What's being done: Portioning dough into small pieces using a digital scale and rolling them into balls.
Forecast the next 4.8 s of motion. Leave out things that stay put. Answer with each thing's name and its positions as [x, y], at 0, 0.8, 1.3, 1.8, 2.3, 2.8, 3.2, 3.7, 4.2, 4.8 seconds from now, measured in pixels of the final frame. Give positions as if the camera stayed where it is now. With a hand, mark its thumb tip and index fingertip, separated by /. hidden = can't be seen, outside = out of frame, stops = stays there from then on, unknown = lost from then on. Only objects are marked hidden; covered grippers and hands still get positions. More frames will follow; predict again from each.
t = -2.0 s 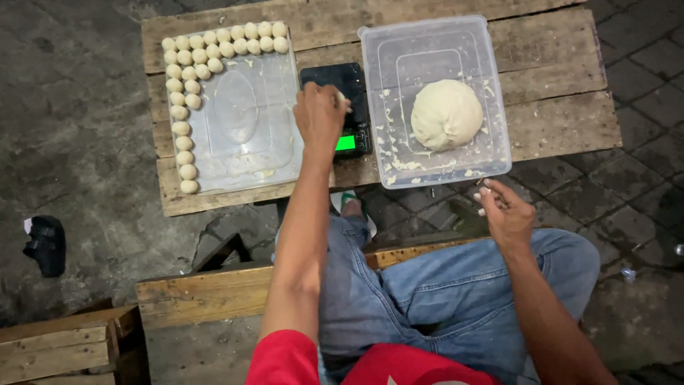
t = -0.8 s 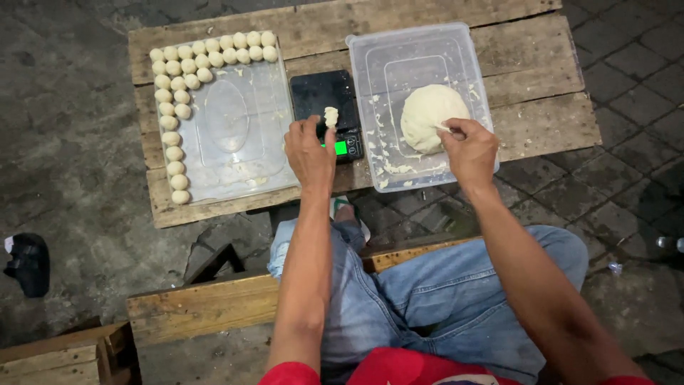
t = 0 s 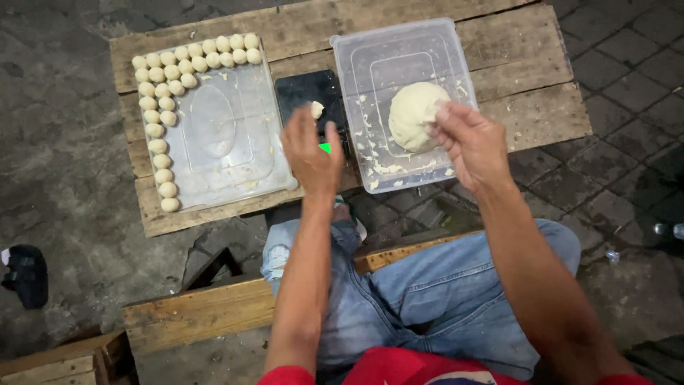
left hand: [336, 126]/[320, 110] [329, 116]/[322, 110] [323, 111]/[321, 106] [403, 219]/[399, 221] [404, 215]/[402, 211] [404, 215]/[402, 213] [419, 158]/[414, 150] [436, 122]/[432, 121] [335, 103]/[332, 98] [314, 109]/[310, 98]
right hand: [441, 117]/[444, 106] [469, 179]/[468, 160] [463, 184]/[462, 176] [462, 181]/[459, 186] [457, 180]/[456, 189] [466, 175]/[468, 182] [477, 169]/[472, 182] [480, 167]/[476, 179] stops

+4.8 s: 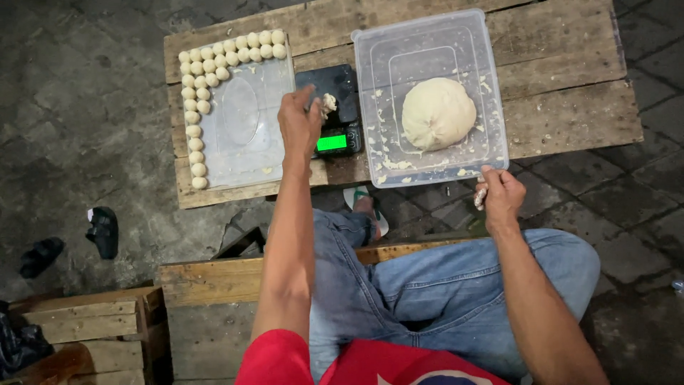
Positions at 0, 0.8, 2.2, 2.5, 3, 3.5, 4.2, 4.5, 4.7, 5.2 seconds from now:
left hand: [315, 103]/[312, 92] [397, 210]/[394, 212] [439, 125]/[433, 113] [430, 122]/[428, 118] [422, 110]/[420, 108] [336, 120]/[328, 112] [323, 102]/[321, 97] [321, 108]/[317, 94] [318, 100]/[317, 92] [375, 181]/[374, 181]
right hand: [486, 169]/[484, 180] [473, 176]/[470, 187] [455, 183]/[454, 189] [452, 182]/[453, 193] [453, 180]/[453, 190] [453, 179]/[454, 188] [452, 181]/[453, 189] [451, 181]/[451, 189] [450, 181]/[451, 190] [444, 184]/[446, 193]

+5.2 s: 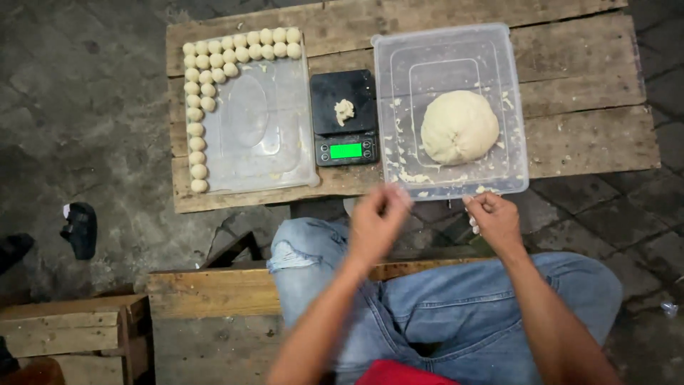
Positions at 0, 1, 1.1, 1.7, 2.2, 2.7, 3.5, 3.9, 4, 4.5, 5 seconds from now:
small dough portion: [344, 111] [344, 111] [344, 111] [356, 113] [390, 182] [394, 187] [344, 108] [344, 109] [340, 107] [334, 110] [334, 110]
left hand: [404, 197]/[402, 197] [348, 153]/[350, 151] [331, 128]/[328, 121] [358, 120]/[353, 113] [389, 184]/[388, 170] [394, 194]/[389, 180] [347, 119]/[344, 110] [351, 121]/[340, 105] [346, 114]/[333, 106] [326, 117]/[323, 107] [372, 191]/[372, 189]
right hand: [467, 202]/[469, 211] [466, 202]/[466, 209] [468, 201]/[467, 209] [470, 200]/[470, 209] [419, 208]/[431, 187] [406, 195]/[411, 186] [473, 205]/[480, 198] [464, 215]/[469, 208] [464, 217]/[468, 210] [462, 216]/[467, 208] [477, 145]/[489, 141]

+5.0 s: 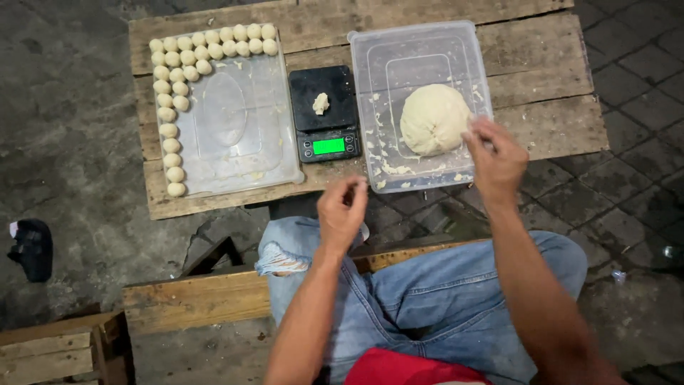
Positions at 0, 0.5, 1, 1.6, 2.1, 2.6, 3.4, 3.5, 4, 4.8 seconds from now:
small dough portion: [321, 104] [321, 104] [321, 101] [401, 198] [399, 205] [403, 209] [396, 265] [394, 274] [387, 329] [343, 246]
left hand: [364, 181]/[363, 179] [397, 207]/[394, 199] [325, 110]/[310, 100] [397, 205]/[397, 188] [393, 204]/[393, 196] [397, 211]/[392, 198] [359, 237]/[390, 210] [353, 244]/[391, 212] [340, 271]/[386, 230] [373, 288]/[379, 250]
right hand: [458, 133]/[469, 128] [444, 164]/[448, 146] [431, 213]/[432, 210] [409, 209]/[417, 190] [401, 210]/[401, 204] [411, 219]/[418, 201] [398, 328]/[385, 276] [387, 349]/[371, 286] [381, 335]/[365, 279] [367, 287]/[360, 233]

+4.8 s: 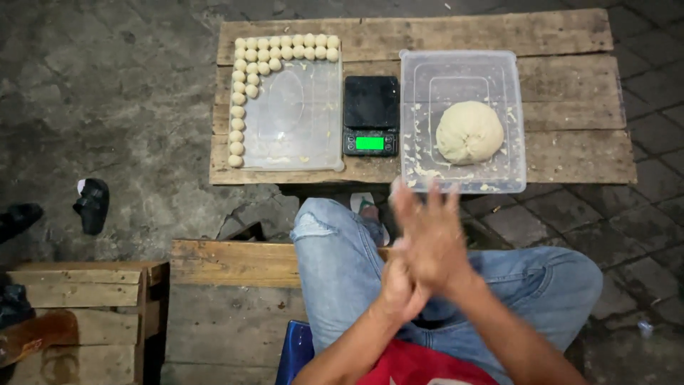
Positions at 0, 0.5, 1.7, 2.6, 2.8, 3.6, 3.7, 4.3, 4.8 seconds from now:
small dough portion: [378, 212] [363, 182] [294, 58] stops
small dough portion: hidden hidden hidden hidden hidden hidden hidden [481, 143] [467, 155]
left hand: [400, 244]/[409, 214] [368, 185]/[367, 170] [292, 64]/[291, 62] [301, 69]/[293, 52] [362, 99]/[363, 86] [486, 141]/[489, 117] [487, 137]/[490, 119] [483, 147]/[480, 143] [464, 158]/[461, 154]
right hand: [397, 234]/[399, 186] [500, 218]/[514, 192] [496, 213]/[499, 201] [498, 204]/[496, 195] [502, 201]/[503, 193] [490, 139]/[507, 122] [490, 139]/[506, 122] [498, 136]/[499, 126] [489, 146]/[494, 126]

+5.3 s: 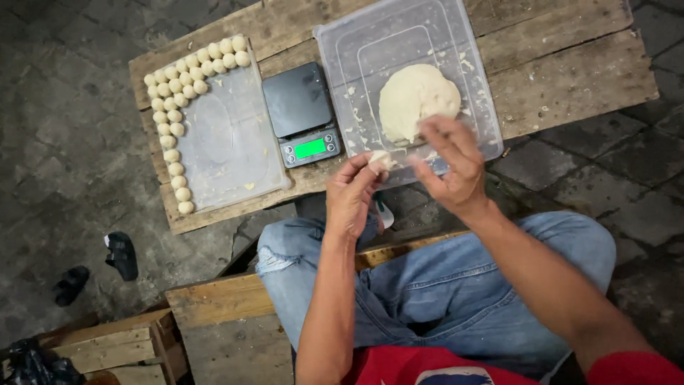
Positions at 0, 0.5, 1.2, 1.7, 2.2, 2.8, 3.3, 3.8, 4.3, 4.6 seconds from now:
small dough portion: [379, 161] [395, 164] [393, 168] [392, 170] [301, 105] [295, 99] stops
left hand: [381, 166]/[377, 155] [398, 170]/[389, 157] [392, 174]/[382, 167] [395, 176]/[383, 168] [302, 107]/[292, 107] [293, 105]/[289, 100] [413, 138]/[417, 122] [420, 146]/[419, 138] [363, 157]/[358, 144] [294, 110]/[291, 104]
right hand: [410, 157]/[417, 126] [405, 165]/[407, 157] [399, 174]/[402, 163] [404, 171]/[407, 163] [434, 141]/[426, 140] [445, 127]/[444, 126] [435, 135]/[429, 113] [430, 136]/[423, 125] [432, 132]/[426, 120] [431, 131]/[428, 121]

